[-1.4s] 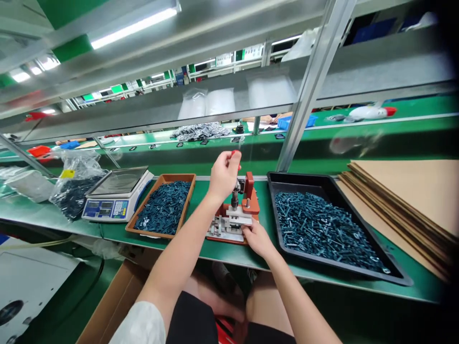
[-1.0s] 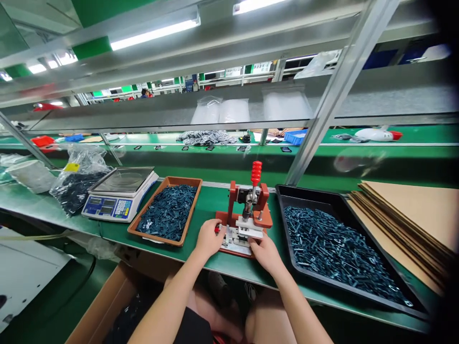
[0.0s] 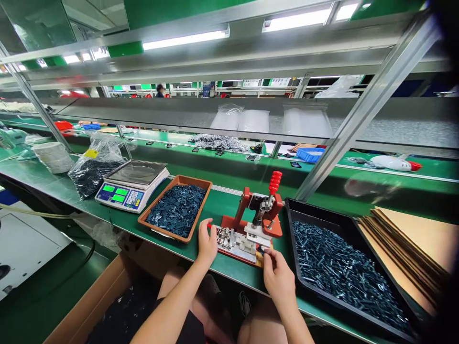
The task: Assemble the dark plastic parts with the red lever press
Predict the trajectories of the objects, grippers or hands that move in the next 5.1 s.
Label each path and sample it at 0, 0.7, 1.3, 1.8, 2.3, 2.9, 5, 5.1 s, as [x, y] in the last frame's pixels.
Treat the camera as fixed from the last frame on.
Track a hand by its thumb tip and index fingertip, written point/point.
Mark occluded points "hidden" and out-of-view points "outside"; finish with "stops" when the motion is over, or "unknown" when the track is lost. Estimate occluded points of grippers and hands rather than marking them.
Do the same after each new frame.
dark plastic assembly: [263, 250] [233, 298] [161, 308] hidden hidden hidden hidden hidden
small dark plastic part: hidden hidden hidden hidden [169, 220] [170, 215] [241, 242] [241, 241]
slender dark plastic part: hidden hidden hidden hidden hidden [334, 270] [249, 247] [250, 247]
left hand: [212, 226]/[212, 222] [233, 291]/[236, 292] [163, 296]/[166, 299] [159, 249]/[162, 246] [171, 224]/[174, 222] [176, 218]/[173, 214] [246, 250]/[244, 242] [247, 249]/[244, 242]
right hand: [264, 253]/[262, 251] [234, 302]/[234, 287] [226, 313]/[222, 300] unknown

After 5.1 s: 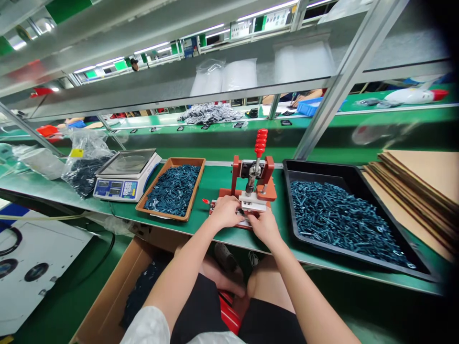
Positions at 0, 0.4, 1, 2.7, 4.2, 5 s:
red ribbed press lever: [261, 142] [261, 142] [261, 142] [265, 176] [260, 143] [260, 143]
small dark plastic part: [239, 211] [241, 213] [243, 212] hidden [226, 257] hidden
slender dark plastic part: [247, 215] [248, 215] [250, 213] hidden [229, 259] hidden
left hand: [244, 218]/[242, 212] [243, 216]/[242, 212] [211, 197]/[207, 191] [275, 184]/[283, 173] [220, 256]/[223, 248] [174, 217]/[174, 212]

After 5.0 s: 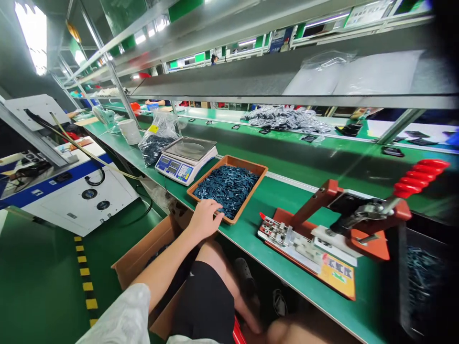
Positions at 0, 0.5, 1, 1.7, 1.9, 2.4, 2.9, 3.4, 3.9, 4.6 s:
red ribbed press lever: [420, 178] [420, 178] [420, 178] [420, 178] [420, 178] [420, 178] [420, 178] [420, 178] [420, 178] [423, 247]
small dark plastic part: hidden hidden [225, 199] [304, 240] [305, 243] [304, 244] [304, 244] [310, 249] hidden hidden
slender dark plastic part: hidden outside [378, 299] [329, 274] [330, 273] [326, 262] [317, 253] [319, 256] [323, 254] hidden
left hand: [221, 212]/[221, 208] [226, 206]/[226, 202] [225, 201]/[228, 199] [298, 239]/[302, 241] [305, 240]/[306, 243] [309, 253]/[305, 243] [310, 254]/[306, 246] [286, 207]/[284, 197] [313, 206]/[307, 191] outside

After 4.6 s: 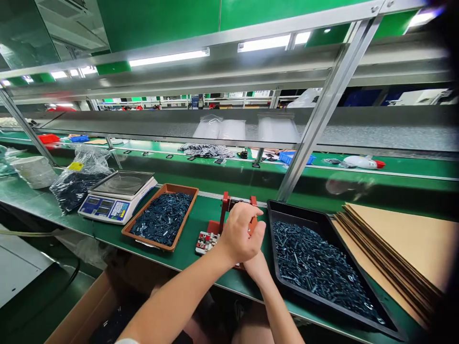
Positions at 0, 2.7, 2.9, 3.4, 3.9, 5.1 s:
red ribbed press lever: [250, 224] [247, 185] stops
small dark plastic part: hidden hidden hidden [156, 213] [199, 234] [225, 239]
slender dark plastic part: hidden hidden hidden [314, 265] [243, 264] [246, 262]
left hand: [258, 222]/[260, 217] [162, 223]/[166, 219] [164, 221]/[165, 221] [162, 213]/[161, 212] [205, 237]/[198, 233] [224, 241]/[225, 242]

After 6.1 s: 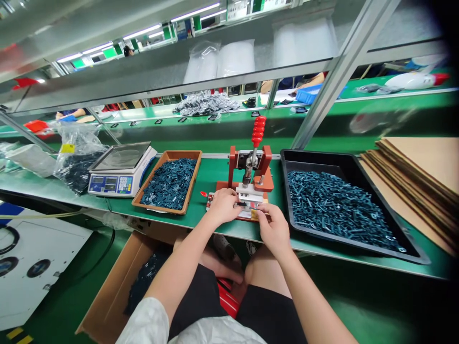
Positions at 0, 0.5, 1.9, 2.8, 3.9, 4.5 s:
red ribbed press lever: [258, 131] [258, 131] [258, 131] [260, 175] [259, 123] [258, 132]
small red-tipped clamp handle: [204, 194] [204, 194] [204, 194] [204, 194] hidden [217, 193]
slender dark plastic part: [255, 209] [245, 206] [251, 206] hidden [252, 205] [245, 206]
left hand: [240, 206]/[240, 204] [240, 209]/[240, 204] [236, 186]/[232, 176] [284, 160]/[286, 165] [266, 110]/[274, 108] [216, 188]/[220, 188]
right hand: [259, 210]/[256, 209] [246, 203]/[242, 198] [251, 202]/[244, 200] [252, 205]/[244, 202] [253, 204]/[244, 199] [245, 204]/[242, 199]

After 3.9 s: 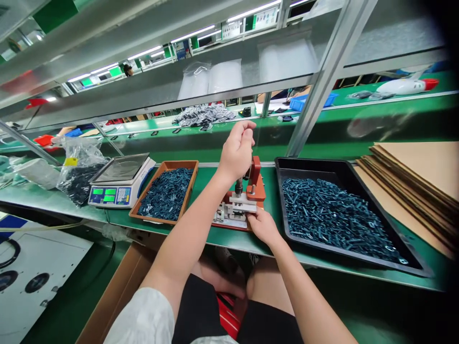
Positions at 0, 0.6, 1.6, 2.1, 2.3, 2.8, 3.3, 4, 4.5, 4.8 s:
red ribbed press lever: [246, 135] [244, 144] stops
small red-tipped clamp handle: hidden [213, 202] [200, 204] stops
slender dark plastic part: [248, 214] [241, 215] [208, 274] hidden hidden hidden hidden hidden hidden hidden
small dark plastic part: hidden hidden hidden hidden hidden hidden [168, 209] [177, 204] [235, 209] [236, 210]
slender dark plastic part: hidden hidden hidden hidden hidden [320, 215] [326, 212] [276, 226] [251, 225] [251, 224]
left hand: [249, 124]/[258, 122] [211, 197]/[216, 196] [203, 268]/[213, 261] [150, 275]/[151, 266] [159, 233]/[162, 227] [173, 213]/[175, 208] [169, 207]/[172, 207] [175, 207]/[177, 203] [229, 209]/[233, 209] [232, 210]/[235, 210]
right hand: [249, 212]/[240, 208] [241, 212]/[239, 207] [207, 276]/[208, 272] unknown

